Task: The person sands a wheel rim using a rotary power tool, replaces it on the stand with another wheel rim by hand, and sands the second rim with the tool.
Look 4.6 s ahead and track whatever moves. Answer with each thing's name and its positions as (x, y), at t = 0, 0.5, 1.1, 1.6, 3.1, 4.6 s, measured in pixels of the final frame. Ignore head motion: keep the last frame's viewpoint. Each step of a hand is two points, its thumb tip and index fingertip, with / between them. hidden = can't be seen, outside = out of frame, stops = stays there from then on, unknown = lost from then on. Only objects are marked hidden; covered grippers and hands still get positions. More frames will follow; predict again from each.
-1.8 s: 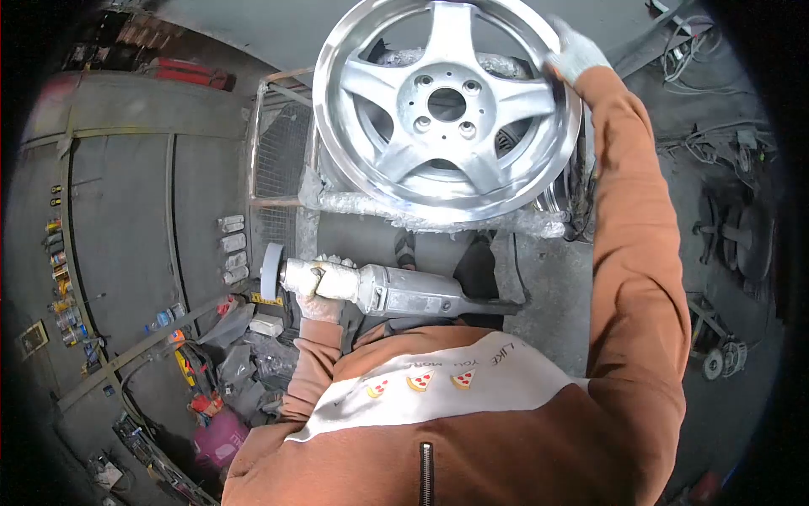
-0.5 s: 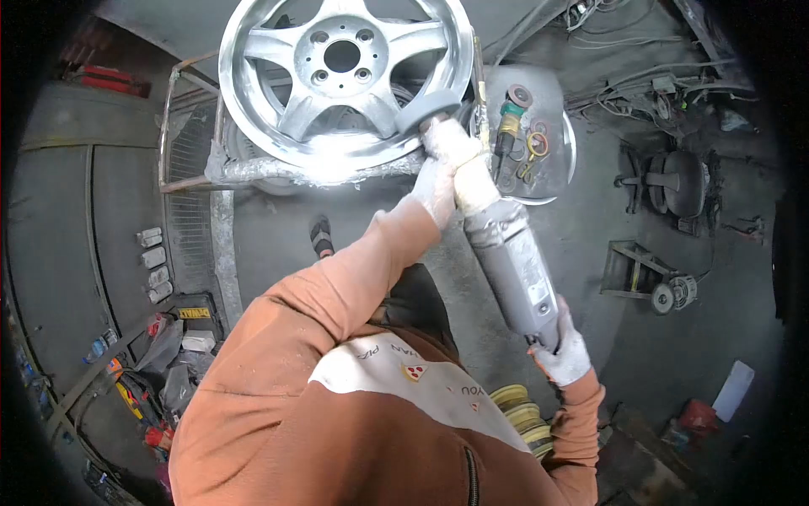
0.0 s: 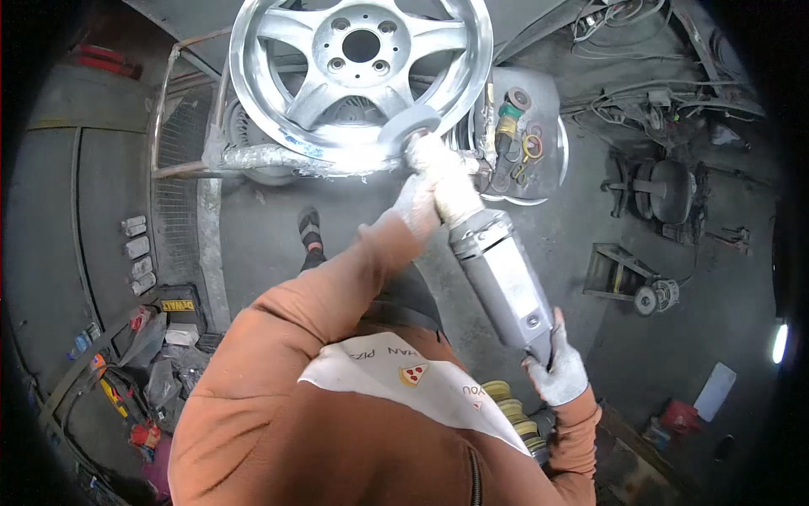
large grey rotary sanding tool: (482, 240) (480, 232) (464, 241) (370, 249) (417, 243) (434, 245)
left hand: (441, 164)/(456, 165) (441, 150)/(456, 150) (429, 154)/(447, 156) (341, 165)/(361, 169) (393, 188)/(393, 183) (412, 191)/(412, 185)
right hand: (533, 361)/(561, 309) (527, 367)/(564, 313) (507, 382)/(550, 329) (420, 385)/(461, 332) (470, 323)/(475, 304) (486, 321)/(491, 302)

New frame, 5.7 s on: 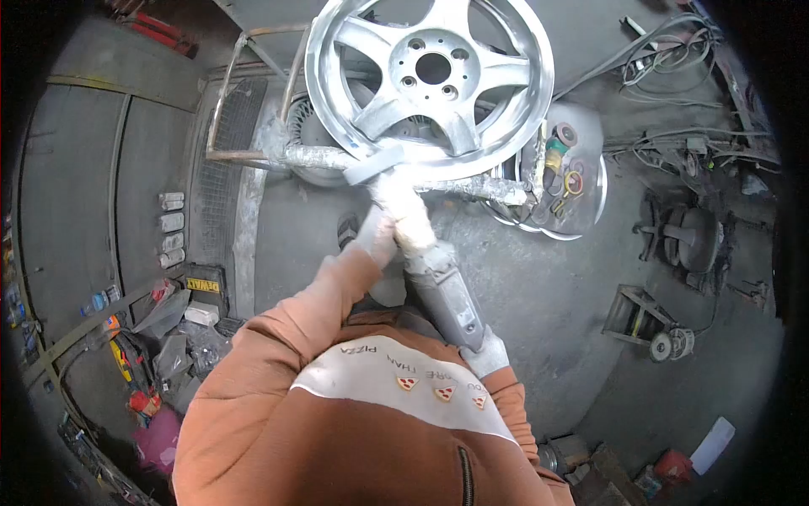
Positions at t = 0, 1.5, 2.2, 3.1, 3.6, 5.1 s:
large grey rotary sanding tool: (430, 263) (360, 243) (351, 255) (502, 268) (478, 273) (442, 277)
left hand: (412, 200)/(418, 198) (289, 207)/(303, 196) (303, 215)/(309, 199) (494, 194)/(497, 195) (471, 191)/(473, 194) (426, 214)/(429, 210)
right hand: (461, 345)/(470, 326) (504, 119)/(519, 114) (416, 309)/(413, 282) (517, 371)/(529, 347) (479, 393)/(503, 368) (465, 360)/(476, 341)

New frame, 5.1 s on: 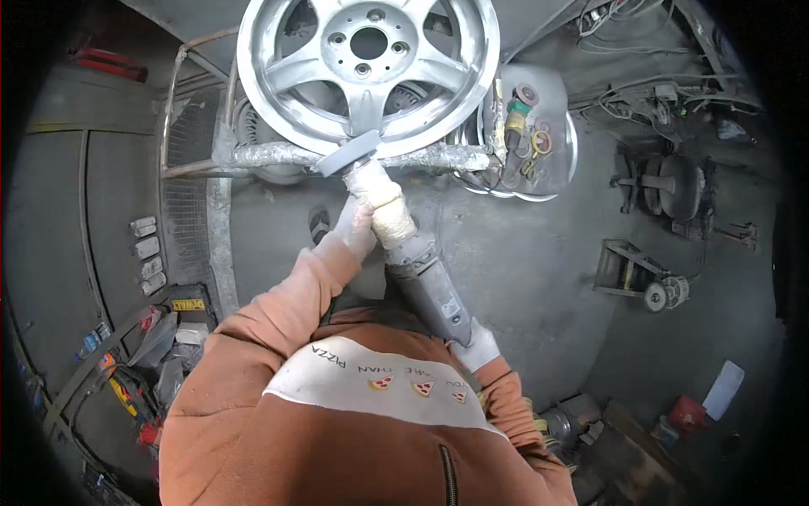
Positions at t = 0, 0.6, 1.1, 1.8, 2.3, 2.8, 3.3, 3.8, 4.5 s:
large grey rotary sanding tool: (412, 257) (480, 230) (485, 226) (321, 219) (204, 199) (197, 95) (176, 77) (182, 91) hidden
silver five-spoke wheel rim: (368, 44) (368, 44) (368, 44) (368, 44) (368, 44) (368, 44) (368, 44) (368, 46) (317, 420)
left hand: (383, 194)/(386, 189) (452, 182)/(456, 172) (464, 176)/(462, 173) (255, 173)/(272, 167) (143, 180)/(155, 170) (192, 51)/(201, 49) (180, 40)/(166, 38) (265, 34)/(255, 35) outside
right hand: (451, 339)/(459, 317) (534, 295)/(540, 269) (532, 296)/(535, 274) (423, 281)/(421, 239) (304, 263)/(290, 234) (192, 192)/(231, 147) (284, 104)/(297, 82) (391, 53)/(412, 43) (386, 310)/(375, 299)

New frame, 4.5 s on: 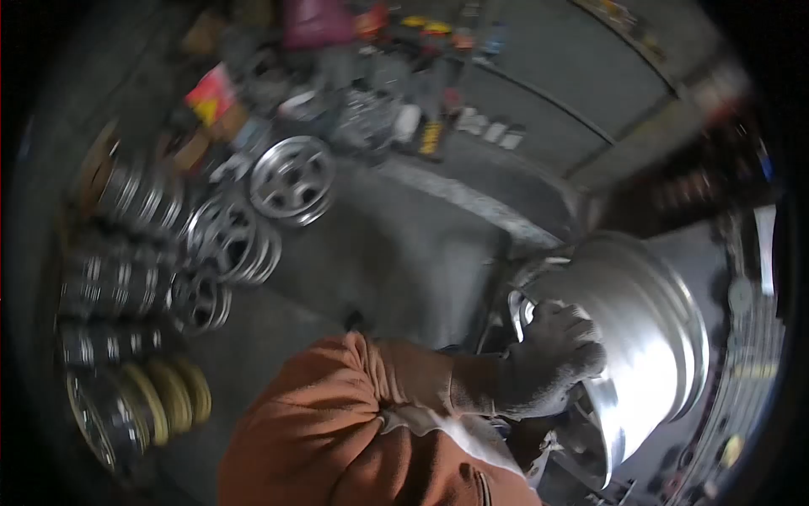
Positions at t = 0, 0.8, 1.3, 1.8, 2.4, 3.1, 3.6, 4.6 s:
silver five-spoke wheel rim: (607, 354) (215, 244) (209, 250) (209, 245) (205, 230) (230, 262) (238, 253) (239, 237)
silver five-spoke wheel rim: (197, 300) (197, 300) (197, 300) (197, 300) (197, 300) (197, 300) (197, 300) (181, 322)
left hand: (580, 378)/(595, 363) (135, 260)/(142, 267) (159, 273)/(167, 276) (172, 269)/(175, 269) (172, 281)/(181, 281) (184, 287)/(192, 293) (204, 278)/(206, 284) (178, 332)/(178, 322)
right hand: (542, 381)/(546, 374) (234, 236)/(249, 221) (209, 234)/(220, 229) (213, 227)/(216, 229) (215, 171)/(218, 169) (269, 215)/(273, 220) (275, 221)/(281, 225) (314, 380)/(320, 388)

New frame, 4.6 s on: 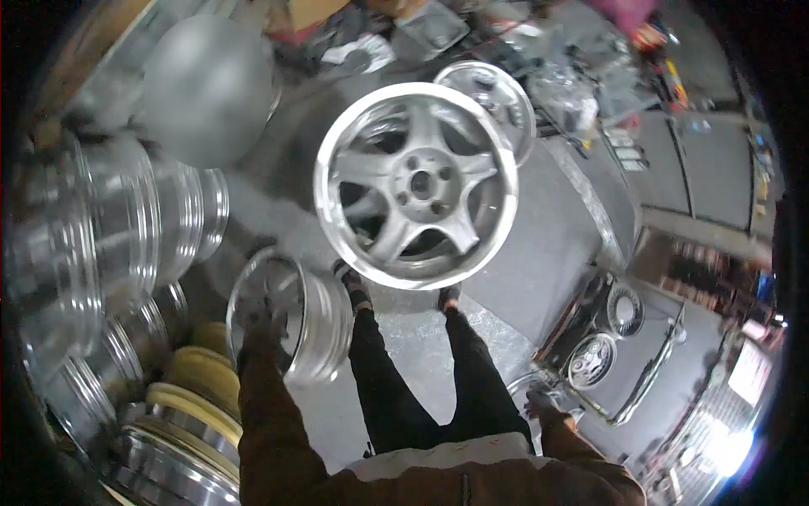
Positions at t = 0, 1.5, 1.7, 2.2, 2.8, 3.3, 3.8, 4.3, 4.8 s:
large grey rotary sanding tool: hidden hidden hidden (680, 334) (680, 334) (676, 328) (680, 327) (684, 339) (658, 381)
silver five-spoke wheel rim: (286, 316) (673, 411) (674, 412) (660, 384) stops
left hand: (284, 336)/(275, 314) (673, 418)/(674, 422) (675, 415)/(676, 420) (659, 385)/(659, 387) (687, 345)/(690, 341) (678, 330)/(673, 328) (690, 333)/(685, 331) (701, 337)/(692, 337) (669, 380)/(663, 381)
right hand: (527, 393)/(524, 397) (628, 425)/(631, 417) (642, 416)/(640, 410) (639, 398)/(636, 401) (673, 399)/(672, 400) (679, 318)/(666, 320) (667, 314)/(660, 318) (658, 352)/(654, 346) (646, 387)/(635, 381)

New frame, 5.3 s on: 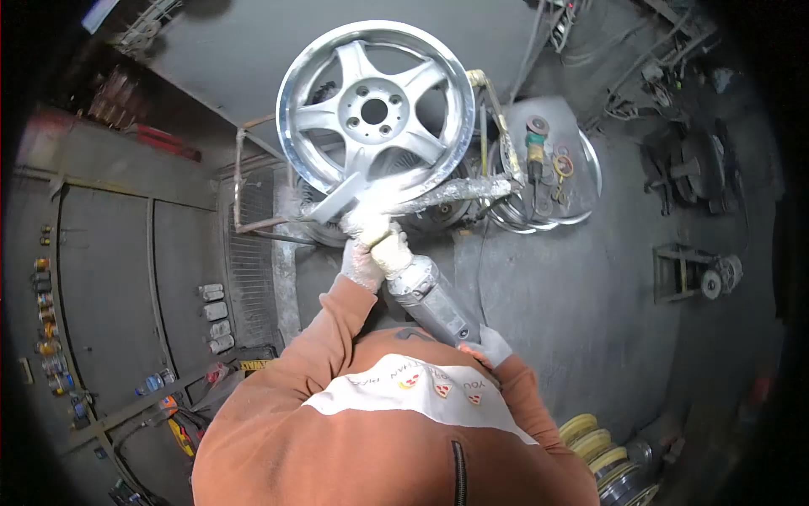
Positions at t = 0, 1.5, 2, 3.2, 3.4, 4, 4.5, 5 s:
large grey rotary sanding tool: (412, 281) (417, 270) (469, 275) (426, 283) (431, 282) (440, 259) (455, 247) (418, 274)
left hand: (374, 228)/(387, 217) (387, 203)/(392, 200) (446, 214)/(449, 215) (406, 225)/(412, 225) (409, 221)/(415, 222) (413, 203)/(431, 205) (435, 190)/(453, 193) (390, 219)/(408, 218)
right hand: (459, 345)/(459, 329) (457, 332)/(454, 336) (504, 334)/(497, 348) (474, 346)/(478, 341) (481, 350)/(482, 341) (484, 384)/(506, 342) (485, 382)/(523, 336) (470, 377)/(491, 332)

